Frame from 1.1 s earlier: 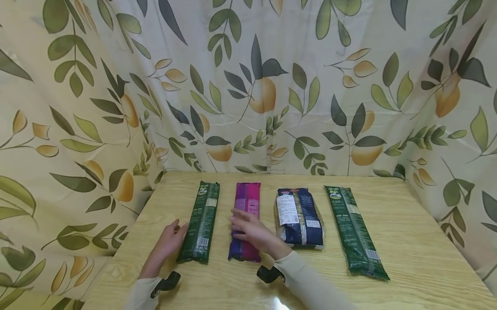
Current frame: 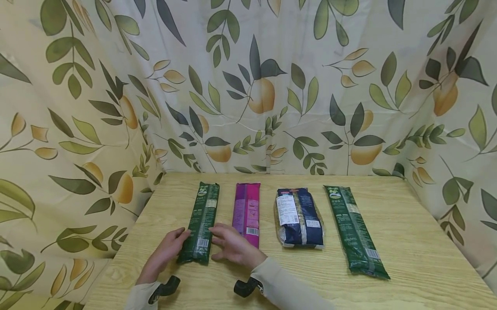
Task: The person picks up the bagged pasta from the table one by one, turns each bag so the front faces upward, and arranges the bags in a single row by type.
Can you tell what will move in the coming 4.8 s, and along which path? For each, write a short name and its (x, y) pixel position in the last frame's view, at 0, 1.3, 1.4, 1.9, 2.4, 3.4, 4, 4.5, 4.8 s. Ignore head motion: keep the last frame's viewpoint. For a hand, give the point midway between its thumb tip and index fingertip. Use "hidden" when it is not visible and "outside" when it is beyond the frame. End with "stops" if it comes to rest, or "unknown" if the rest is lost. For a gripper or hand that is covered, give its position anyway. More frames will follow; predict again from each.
green spaghetti bag with red label: (201, 221) (201, 221) (202, 220) (203, 220) (203, 221) (205, 224) (208, 223) stops
left hand: (196, 229) (201, 228) (201, 227) (201, 226) (200, 225) (203, 229) (210, 229) stops

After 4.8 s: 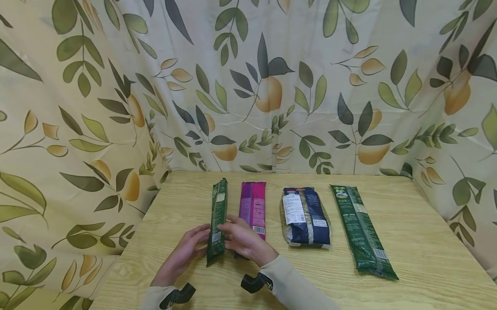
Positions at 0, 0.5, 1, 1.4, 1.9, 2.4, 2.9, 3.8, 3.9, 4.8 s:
green spaghetti bag with red label: (217, 220) (212, 219) (208, 218) (205, 219) stops
left hand: (219, 227) (214, 227) (211, 228) (213, 229) (213, 229) (213, 229) (211, 229) (207, 230) (207, 231) (203, 235)
right hand: (231, 221) (222, 220) (215, 224) (212, 228) (218, 224) (222, 223) (226, 223) (222, 227) stops

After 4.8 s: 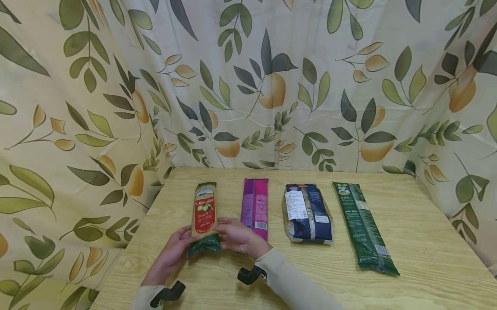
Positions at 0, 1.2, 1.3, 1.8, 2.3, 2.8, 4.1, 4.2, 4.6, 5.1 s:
left hand: (206, 230) (214, 224) (214, 224) (209, 222) (209, 221) (209, 210) (245, 196) (248, 197) (253, 202) (253, 203)
right hand: (224, 222) (224, 220) (223, 221) (222, 223) (221, 224) (234, 206) (272, 190) (273, 192) (271, 197) (270, 199)

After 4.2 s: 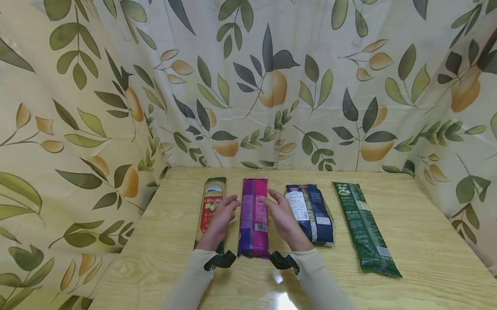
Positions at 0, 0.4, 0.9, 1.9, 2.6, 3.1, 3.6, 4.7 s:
left hand: (247, 198) (253, 204) (253, 204) (254, 201) (253, 201) (254, 201) (256, 203) (262, 206)

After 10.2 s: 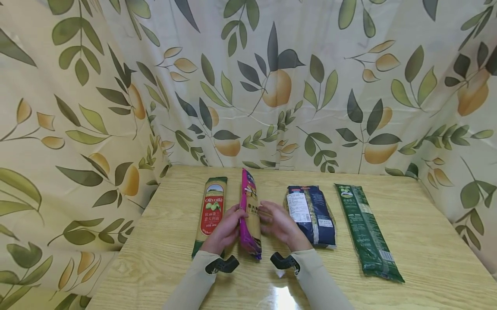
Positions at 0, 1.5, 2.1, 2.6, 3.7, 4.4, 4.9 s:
right hand: (270, 203) (262, 213) (264, 211) stops

